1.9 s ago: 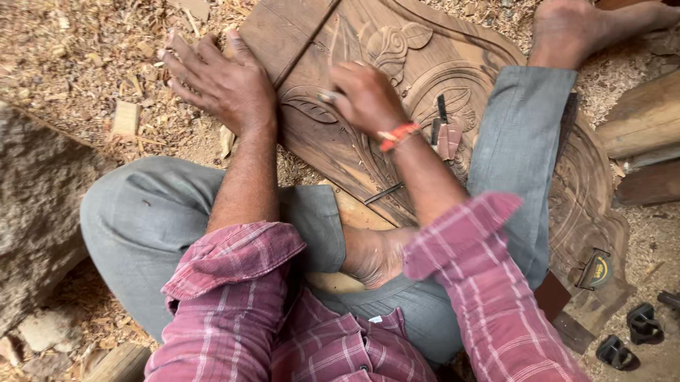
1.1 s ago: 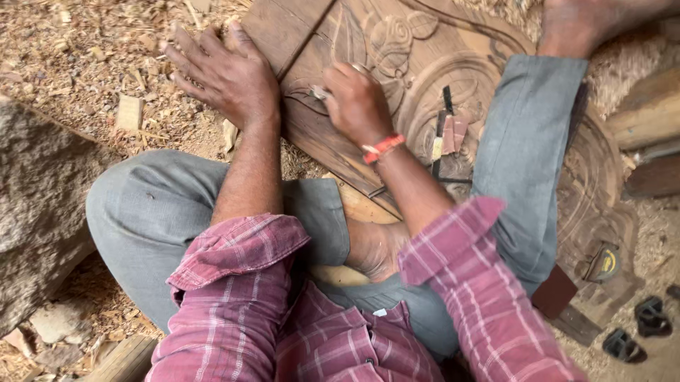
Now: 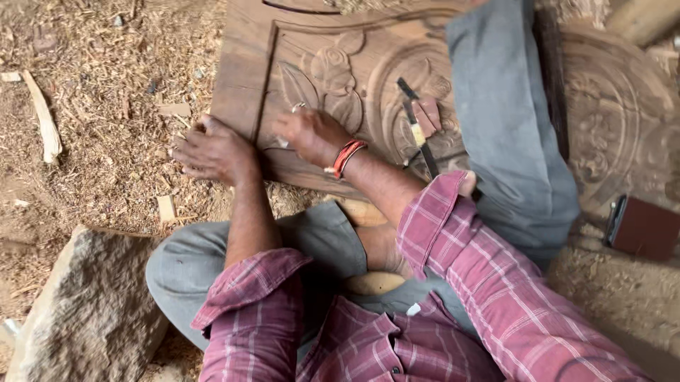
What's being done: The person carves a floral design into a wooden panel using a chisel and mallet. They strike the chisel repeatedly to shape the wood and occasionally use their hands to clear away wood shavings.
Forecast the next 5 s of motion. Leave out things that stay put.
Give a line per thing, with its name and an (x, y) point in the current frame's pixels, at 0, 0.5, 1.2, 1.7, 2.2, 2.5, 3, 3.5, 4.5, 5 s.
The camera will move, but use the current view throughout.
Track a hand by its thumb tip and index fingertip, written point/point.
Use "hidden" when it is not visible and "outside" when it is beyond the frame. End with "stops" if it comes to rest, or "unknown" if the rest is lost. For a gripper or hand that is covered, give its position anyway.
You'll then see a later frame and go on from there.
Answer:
small folded sandpaper with green and yellow backing: (282, 141) (367, 153) (397, 142) (387, 152) (381, 165) (378, 172) (373, 184) (396, 167) (362, 171) (345, 155)
thin dark metal chisel: (410, 160) (410, 160) (410, 160) (410, 160) (410, 160) (410, 160) hidden hidden (257, 110) (271, 102)
left hand: (207, 116)/(195, 125) (328, 142)/(334, 132) (278, 131)/(278, 131) (309, 150)/(300, 141) (317, 156)/(317, 142) (327, 149)/(321, 148) (367, 174)/(375, 181) (346, 169)/(343, 166) (249, 130)/(216, 127) (244, 131)/(234, 132)
right hand: (295, 130)/(288, 131) (373, 148)/(367, 158) (392, 142)/(388, 141) (383, 154)/(383, 150) (387, 150)/(386, 147) (387, 144)/(386, 144) (383, 175)/(370, 164) (401, 172)/(405, 164) (360, 172)/(364, 164) (347, 156)/(352, 149)

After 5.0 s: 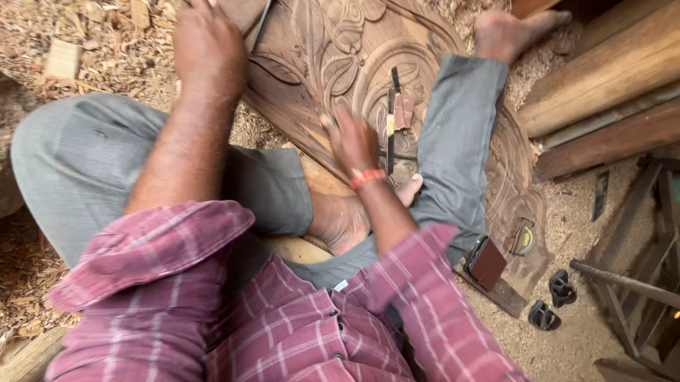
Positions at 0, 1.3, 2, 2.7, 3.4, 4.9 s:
small folded sandpaper with green and yellow backing: (326, 120) (322, 102) (332, 118) (348, 136) (362, 153) (353, 141)
left hand: (221, 21)/(205, 13) (228, 47)/outside (228, 47)/outside (257, 85)/outside (255, 89)/outside (265, 98)/outside
right hand: (327, 123)/(336, 119) (327, 104)/(333, 99) (336, 121)/(337, 113) (349, 128)/(343, 100) (365, 156)/(368, 144) (352, 148)/(362, 146)

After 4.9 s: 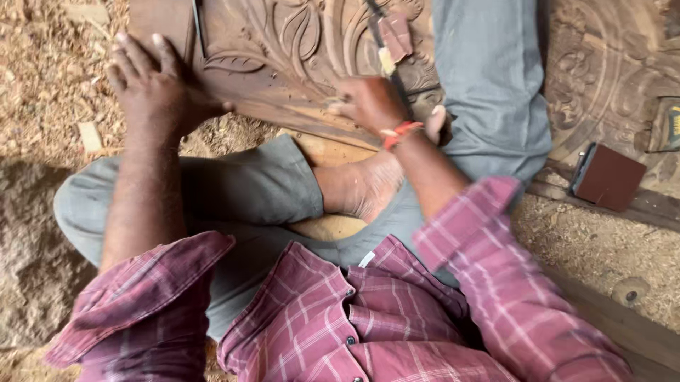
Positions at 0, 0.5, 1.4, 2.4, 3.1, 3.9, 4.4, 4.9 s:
small folded sandpaper with green and yellow backing: (334, 104) (355, 126) (337, 117) (317, 101) (323, 107) (312, 97) (296, 89) (313, 102)
left hand: (230, 110)/(150, 34) (341, 160)/(297, 125) (362, 162)/(332, 128) (349, 138)/(315, 112) (357, 145)/(317, 116) (342, 135)/(301, 103) (328, 128)/(289, 97) (324, 123)/(283, 93)
right hand: (336, 112)/(346, 104) (352, 125)/(364, 118) (333, 122)/(349, 112) (323, 109)/(333, 102) (326, 109)/(334, 103) (310, 97)/(318, 87) (296, 89)/(310, 85) (288, 80)/(304, 74)

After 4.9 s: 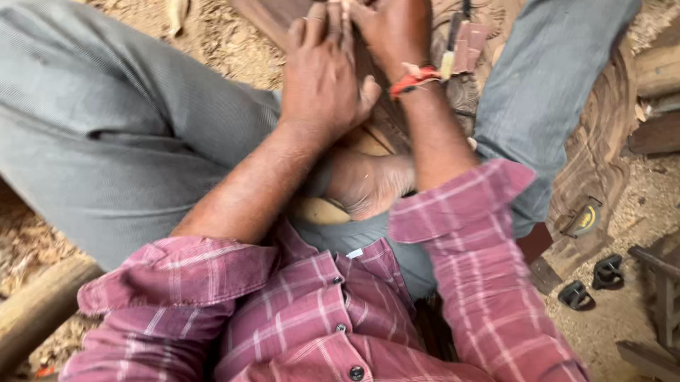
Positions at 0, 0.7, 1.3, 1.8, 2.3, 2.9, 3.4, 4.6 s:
small folded sandpaper with green and yellow backing: (357, 48) (366, 81) (358, 39) hidden hidden (343, 73) (417, 40) (413, 53)
left hand: (373, 86)/(342, 18) (384, 152)/(361, 97) (369, 104)/(351, 44) (358, 88)/(333, 22) (359, 148)/(360, 106) (340, 85)/(353, 47) (296, 20)/(308, 7) (292, 36)/(308, 32)
right hand: (345, 2)/(365, 7) (372, 79)/(382, 80) (358, 38)/(370, 39) (340, 17)/(355, 20) (370, 81)/(369, 80) (354, 64)/(338, 82) (416, 38)/(417, 32) (399, 54)/(408, 47)

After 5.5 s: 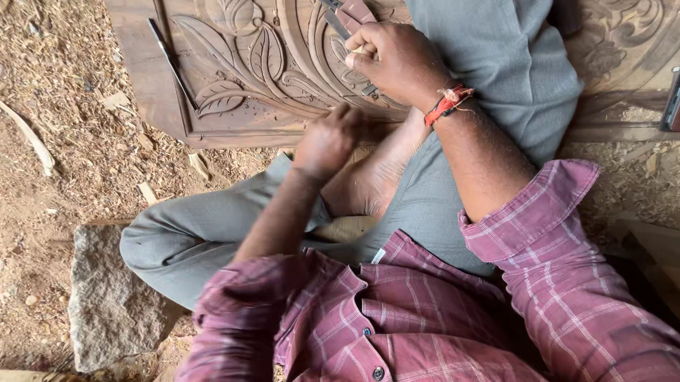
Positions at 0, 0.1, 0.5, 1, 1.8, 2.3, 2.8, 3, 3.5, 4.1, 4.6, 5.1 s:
small folded sandpaper with green and yellow backing: (358, 51) (360, 51) (361, 53) (364, 53) (317, 98) (353, 109) (359, 114) (346, 116) (354, 110) (371, 115) (359, 108) hidden
left hand: (350, 133)/(350, 124) (337, 143)/(341, 122) (351, 122)/(350, 114) (371, 131)/(369, 121) (335, 127)/(320, 111) (335, 159)/(315, 145) (332, 155)/(318, 144) (331, 155)/(317, 144) (327, 155)/(315, 144) (330, 149)/(325, 147) stops
right hand: (349, 62)/(354, 50) (351, 62)/(356, 50) (349, 63)/(356, 47) (353, 64)/(358, 50) (319, 98)/(319, 106) (357, 108)/(345, 104) (363, 117)/(358, 105) (348, 119)/(347, 107) (350, 102)/(351, 100) (373, 114)/(369, 107) (357, 108)/(361, 100) (343, 108)/(346, 103)

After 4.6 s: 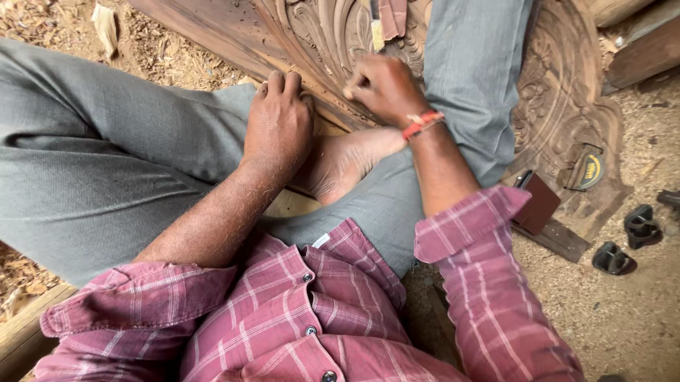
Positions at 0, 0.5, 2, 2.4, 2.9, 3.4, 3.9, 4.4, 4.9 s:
small folded sandpaper with green and yellow backing: (350, 91) hidden (356, 77) (331, 87) (352, 70) (337, 69) (329, 48) (313, 44) (318, 47)
left hand: (304, 113)/(296, 104) (303, 113)/(295, 105) (302, 107)/(295, 104) (295, 106)/(286, 102) (313, 98)/(303, 94) outside outside outside outside
right hand: (347, 90)/(357, 86) (334, 81)/(342, 79) (358, 63)/(356, 55) (336, 82)/(337, 74) (357, 61)/(351, 53) (342, 55)/(338, 44) (334, 35)/(335, 26) (333, 36)/(332, 25) (496, 128)/(491, 123)

